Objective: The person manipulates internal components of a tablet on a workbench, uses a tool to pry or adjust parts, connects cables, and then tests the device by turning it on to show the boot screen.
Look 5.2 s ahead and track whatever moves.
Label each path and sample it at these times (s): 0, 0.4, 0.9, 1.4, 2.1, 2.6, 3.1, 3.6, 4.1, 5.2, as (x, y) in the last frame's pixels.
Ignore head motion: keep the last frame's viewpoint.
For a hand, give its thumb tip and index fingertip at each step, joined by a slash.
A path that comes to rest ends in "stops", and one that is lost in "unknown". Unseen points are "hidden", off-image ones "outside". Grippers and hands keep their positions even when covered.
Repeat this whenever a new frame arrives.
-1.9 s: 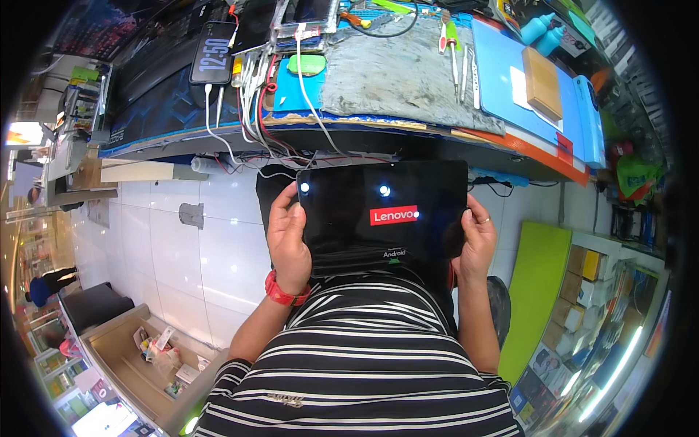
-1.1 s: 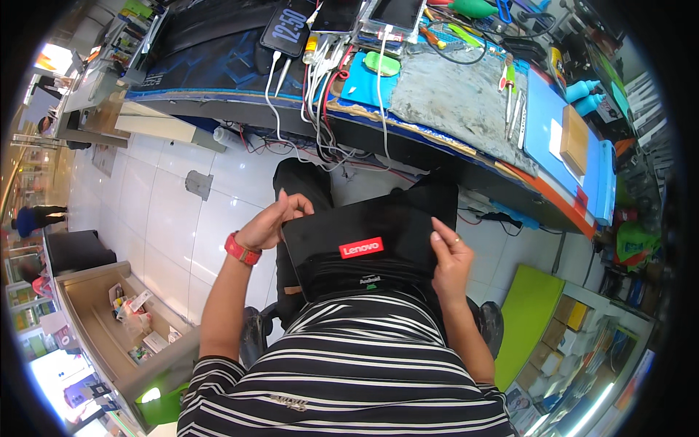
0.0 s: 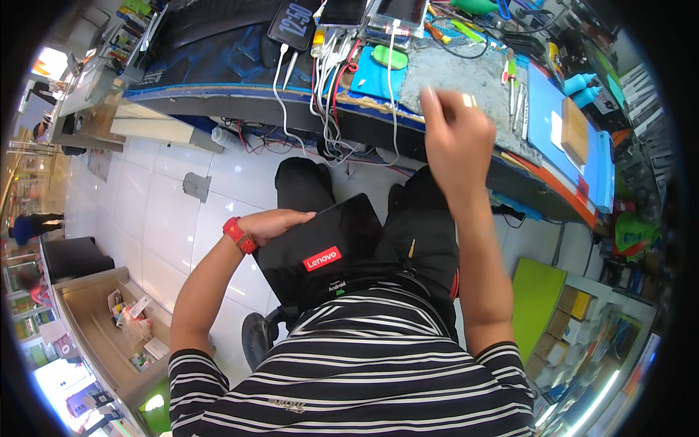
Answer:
white charging cable: (392, 101) (392, 122) (394, 127) (393, 129) (396, 132) (403, 198) (406, 200) (396, 199) (397, 224) (395, 203)
left hand: (311, 214)/(320, 232) (305, 211)/(316, 228) (305, 208)/(318, 225) (303, 207)/(316, 223) (301, 208)/(313, 222) (301, 210)/(312, 222) (305, 209)/(314, 218) (310, 209)/(318, 222) (314, 210)/(321, 221) (303, 210)/(312, 220)
right hand: (427, 94)/(432, 96) (378, 29)/(405, 42) (389, 25)/(402, 36) (395, 24)/(403, 31) (392, 31)/(403, 38) (405, 220)/(401, 217) (400, 230)/(395, 226) (400, 232)/(395, 229) (400, 230)/(392, 226) (395, 230)/(387, 227)

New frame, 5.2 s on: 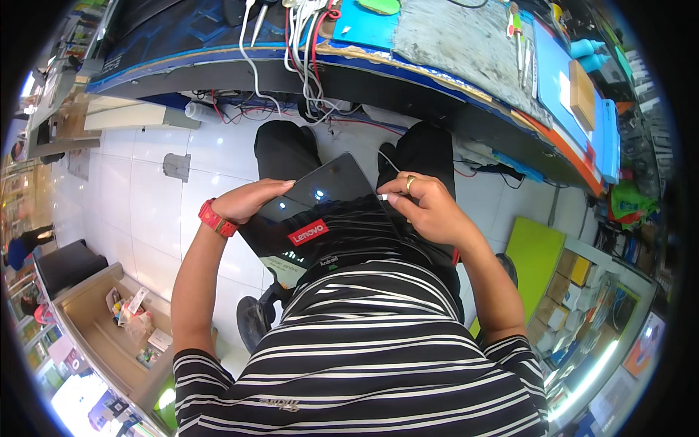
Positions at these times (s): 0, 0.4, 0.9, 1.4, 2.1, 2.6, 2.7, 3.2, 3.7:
left hand: (287, 181)/(297, 190) (303, 184)/(307, 192) (302, 184)/(310, 190) (301, 183)/(310, 187) (300, 183)/(309, 187) (302, 181)/(310, 187) (304, 181)/(310, 185) (309, 177)/(317, 176) (310, 177)/(316, 177)
right hand: (394, 198)/(384, 193) (398, 203)/(391, 197) (394, 197)/(387, 190) (392, 194)/(385, 187) (416, 183)/(410, 192) (396, 187)/(389, 187) (396, 187)/(390, 186) (396, 181)/(386, 185) (396, 180)/(385, 185)

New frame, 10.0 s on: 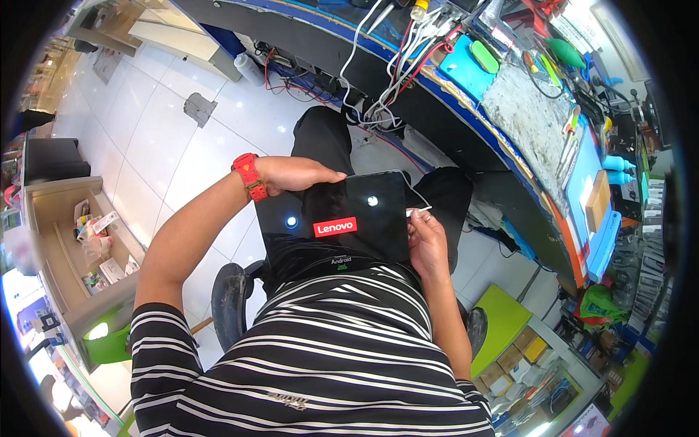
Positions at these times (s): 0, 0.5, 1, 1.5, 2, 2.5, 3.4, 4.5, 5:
right hand: (417, 213)/(408, 214) (418, 213)/(411, 216) (417, 212)/(410, 217) (408, 211)/(402, 218) (413, 213)/(408, 217) (418, 213)/(411, 215) (417, 212)/(407, 213) (404, 230)/(403, 220) (402, 231)/(400, 216)

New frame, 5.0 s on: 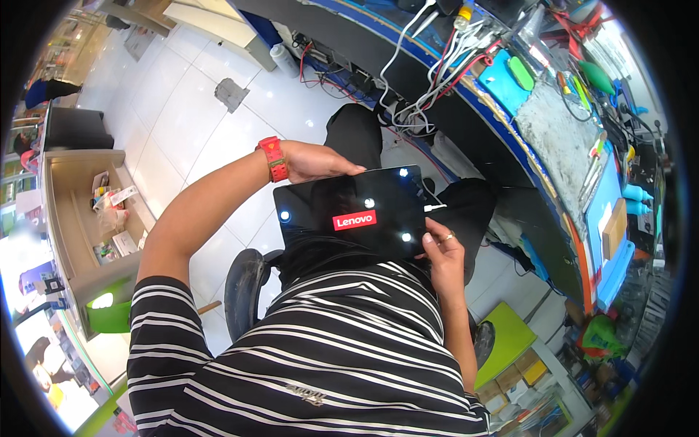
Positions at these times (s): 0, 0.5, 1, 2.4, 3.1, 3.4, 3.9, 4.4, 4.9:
black Lenovo tablet: (353, 217) (350, 215) (345, 234) (347, 230) stops
white charging cable: (438, 201) (436, 202) (437, 210) (443, 205) (442, 210) (444, 212) (449, 206) (449, 210) (449, 213)
left hand: (361, 170)/(359, 179) (360, 169)/(358, 179) (349, 178)/(353, 186) (347, 172)/(362, 197) (362, 171)/(387, 179) (365, 171)/(391, 183) (363, 174)/(386, 182) (365, 173)/(391, 183) (366, 178)/(390, 187)
right hand: (425, 236)/(424, 220) (423, 236)/(421, 221) (428, 250)/(429, 230) (430, 246)/(429, 230) (431, 248)/(431, 234) (436, 249)/(435, 235) (436, 220)/(427, 224) stops

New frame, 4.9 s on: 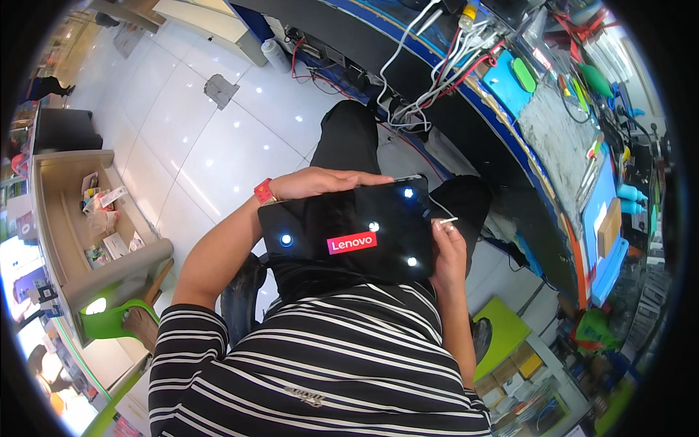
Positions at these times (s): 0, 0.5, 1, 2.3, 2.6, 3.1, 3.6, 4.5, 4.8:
white charging cable: (448, 213) (452, 209) (448, 210) (450, 208) (447, 210) (448, 210) (447, 208) (446, 216) (465, 211)

